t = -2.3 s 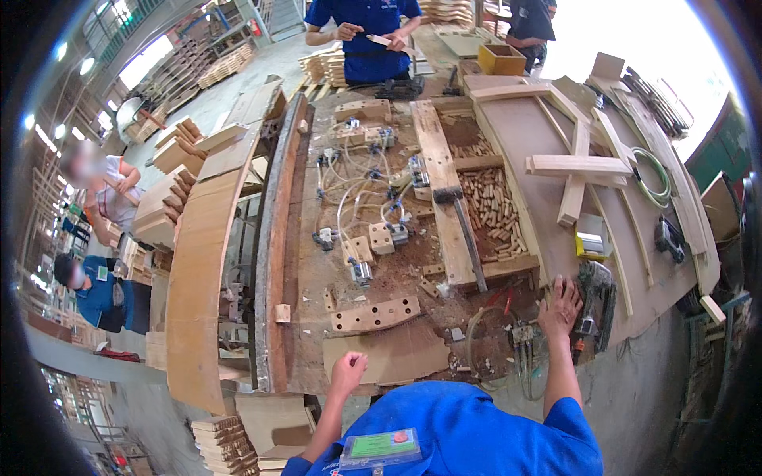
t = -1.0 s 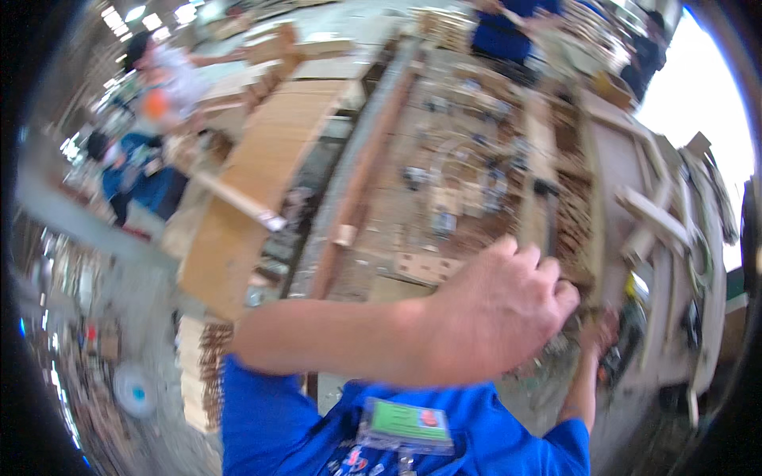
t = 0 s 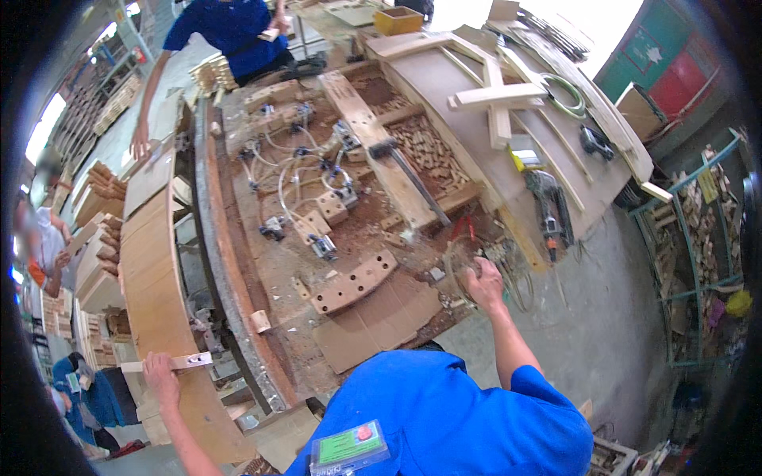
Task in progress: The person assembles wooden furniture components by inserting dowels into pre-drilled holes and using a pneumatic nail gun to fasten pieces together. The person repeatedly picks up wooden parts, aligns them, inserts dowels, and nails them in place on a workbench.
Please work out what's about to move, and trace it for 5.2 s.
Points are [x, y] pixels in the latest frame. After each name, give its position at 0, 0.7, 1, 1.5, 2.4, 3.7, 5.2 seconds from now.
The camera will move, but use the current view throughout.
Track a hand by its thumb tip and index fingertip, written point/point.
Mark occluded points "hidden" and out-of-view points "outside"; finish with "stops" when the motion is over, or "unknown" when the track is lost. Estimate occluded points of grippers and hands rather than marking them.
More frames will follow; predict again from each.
mitered wooden rail with drilled holes: [167, 363] [381, 308] [380, 305] [370, 304] [360, 314] [370, 304] [333, 371]
small wooden dowels: hidden hidden [434, 169] [416, 273] [401, 298] [404, 297] [407, 291]
left hand: [169, 368]/[165, 349] [375, 343]/[367, 332] [382, 343]/[374, 330] [381, 339]/[375, 325] [382, 339]/[377, 327] [380, 338]/[375, 324] [387, 330]/[373, 317]
right hand: [469, 269]/[476, 257] [438, 181]/[435, 175] [431, 176]/[428, 174] [423, 268]/[418, 266] [398, 303]/[406, 299] [413, 298]/[409, 292] [421, 295]/[426, 294]

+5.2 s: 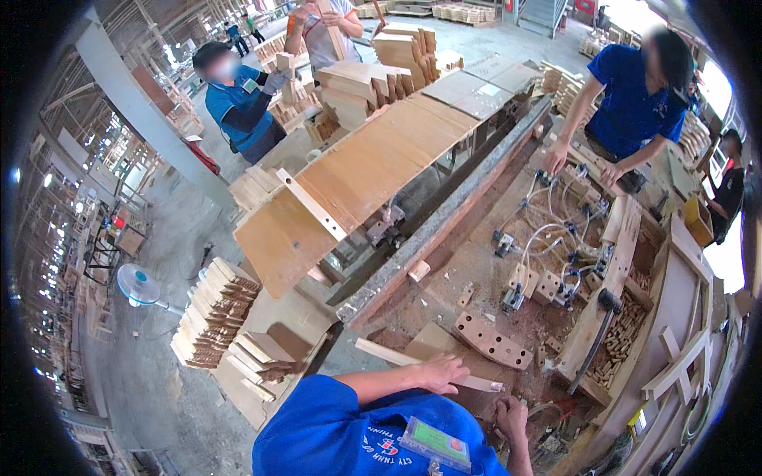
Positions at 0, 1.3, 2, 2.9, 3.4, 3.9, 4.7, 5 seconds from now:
mitered wooden rail with drilled holes: [429, 368] [587, 385] [570, 372] [569, 390] [574, 384] [589, 417] [584, 425] [604, 367]
mitered wooden rail with drilled holes: [311, 203] [397, 268] [522, 337] [535, 353] [547, 348] [513, 362] [514, 366] [639, 258]
small wooden dowels: [497, 387] [606, 378] hidden hidden hidden [574, 349] hidden hidden
left hand: [460, 386]/[468, 369] [422, 255]/[425, 232] [517, 366]/[541, 310] [515, 371]/[565, 321] [530, 367]/[579, 313] [543, 383]/[590, 323] [554, 400]/[577, 352] [595, 315]/[625, 268]
right hand: [497, 400]/[499, 403] [584, 374]/[611, 372] [542, 389]/[586, 378] [543, 392]/[585, 378] [553, 391]/[593, 376] [562, 392]/[601, 375] [568, 394]/[604, 386] [638, 312]/[655, 321]

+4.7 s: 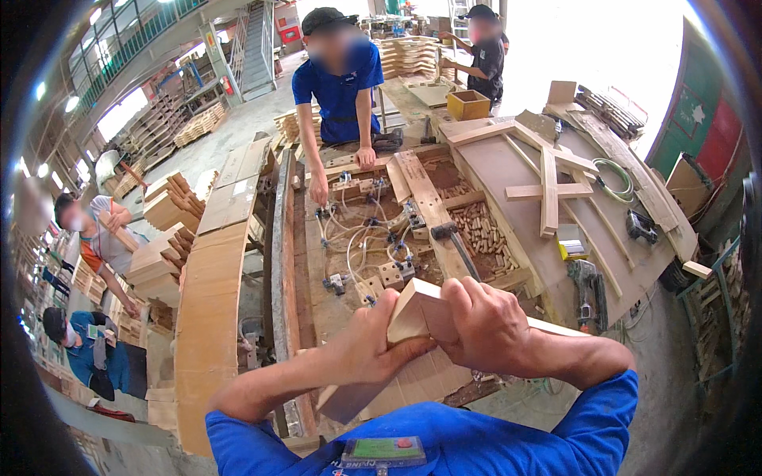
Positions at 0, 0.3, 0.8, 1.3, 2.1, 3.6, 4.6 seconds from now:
mitered wooden rail with drilled holes: [488, 319] [468, 271] [416, 259] [428, 265] [427, 267] [434, 270] [434, 270]
mitered wooden rail with drilled holes: [376, 355] [384, 204] [382, 334] stops
left hand: [427, 341]/[406, 302] [398, 267]/[377, 223] [370, 359]/[367, 331] [372, 345]/[373, 323] [344, 363]/[353, 341] [339, 325]/[335, 321] [396, 364]/[391, 356]
right hand: [438, 325]/[451, 293] [441, 222]/[464, 208] [430, 311]/[438, 312] [454, 302]/[464, 295] [436, 287]/[449, 266] [522, 317]/[532, 312] [552, 321]/[555, 323]

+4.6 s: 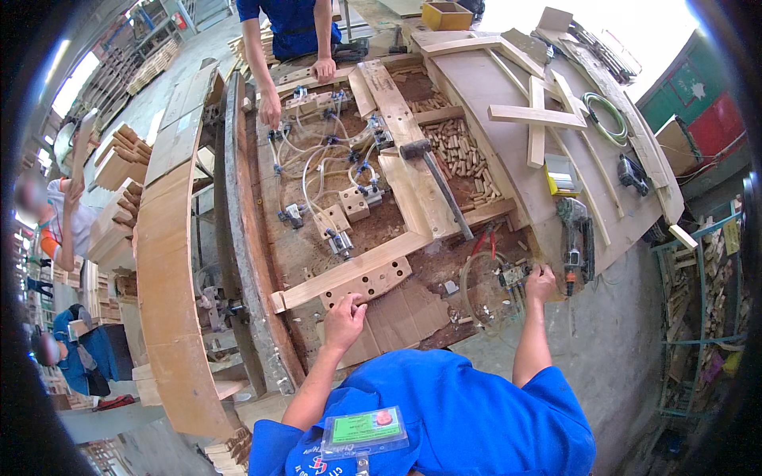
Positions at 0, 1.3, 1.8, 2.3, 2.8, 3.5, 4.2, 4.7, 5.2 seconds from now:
pneumatic nail gun: [576, 236] [576, 236] [576, 236] [576, 236] [576, 236] [575, 233] [457, 248] [446, 245] [447, 245]
left hand: [366, 306]/[360, 297] [314, 249]/[307, 245] [299, 219]/[285, 212] [295, 213]/[291, 212] [296, 212]/[292, 211] [318, 254]/[312, 250] [446, 266]/[441, 259] stops
right hand: [537, 262]/[539, 263] [525, 266]/[534, 262] [531, 265]/[539, 265] [532, 267]/[538, 267] [532, 268]/[539, 267] [567, 226]/[584, 226] [470, 231]/[456, 250] [454, 227]/[436, 243] [455, 226]/[437, 245]

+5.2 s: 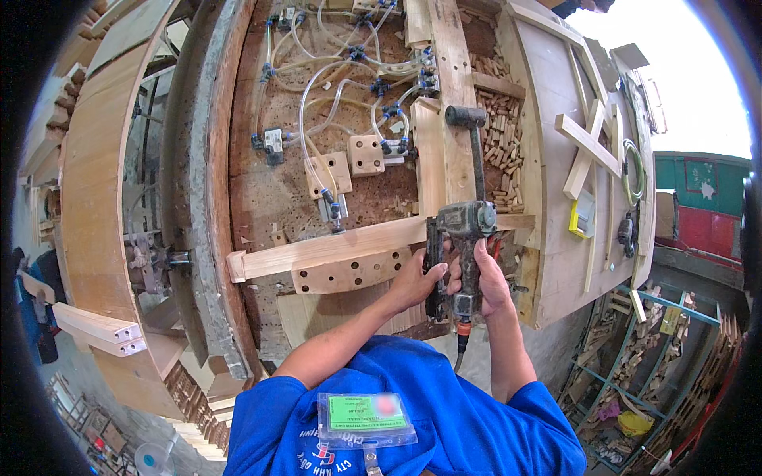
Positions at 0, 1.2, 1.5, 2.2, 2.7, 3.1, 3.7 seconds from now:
pneumatic nail gun: [461, 250] [491, 266] [530, 308] [546, 395] [502, 410] [501, 414] [514, 406]
strip of metal nails: hidden hidden hidden hidden hidden [567, 200] [600, 201]
left hand: [445, 265]/[440, 248] [458, 282]/[447, 250] [466, 339]/[476, 302] [435, 386]/[435, 377] [576, 210]/[574, 198] [569, 204]/[564, 192] [595, 205]/[594, 202]
right hand: [484, 240]/[452, 248] [520, 254]/[487, 271] [558, 306]/[528, 284] [557, 397]/[546, 385] [512, 408]/[504, 411] [507, 413]/[498, 416] [517, 404]/[513, 404]

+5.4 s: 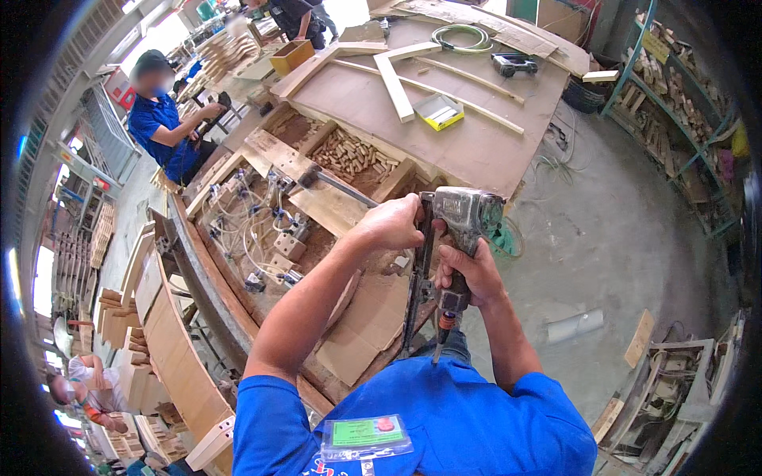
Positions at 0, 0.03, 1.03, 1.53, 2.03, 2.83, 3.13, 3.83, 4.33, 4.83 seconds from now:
pneumatic nail gun: [454, 244] [452, 245] [450, 247] [452, 240] [448, 235] [426, 236] [423, 236] [438, 274] [418, 259] [394, 238]
left hand: [419, 235]/[415, 214] [419, 235]/[414, 213] [418, 236]/[410, 230] [421, 226]/[427, 240] [423, 249]/[428, 242] [407, 255]/[407, 246] [402, 248]/[411, 244] [403, 274]/[422, 271] [385, 262]/[405, 267] [364, 242]/[382, 246]
right hand: [442, 249]/[434, 225] [441, 249]/[434, 226] [451, 239]/[438, 227] [461, 228]/[440, 226] [443, 234]/[432, 223] [408, 240]/[406, 232] [405, 238]/[401, 229] [442, 271]/[453, 282] [427, 336]/[409, 290] [409, 287]/[394, 248]

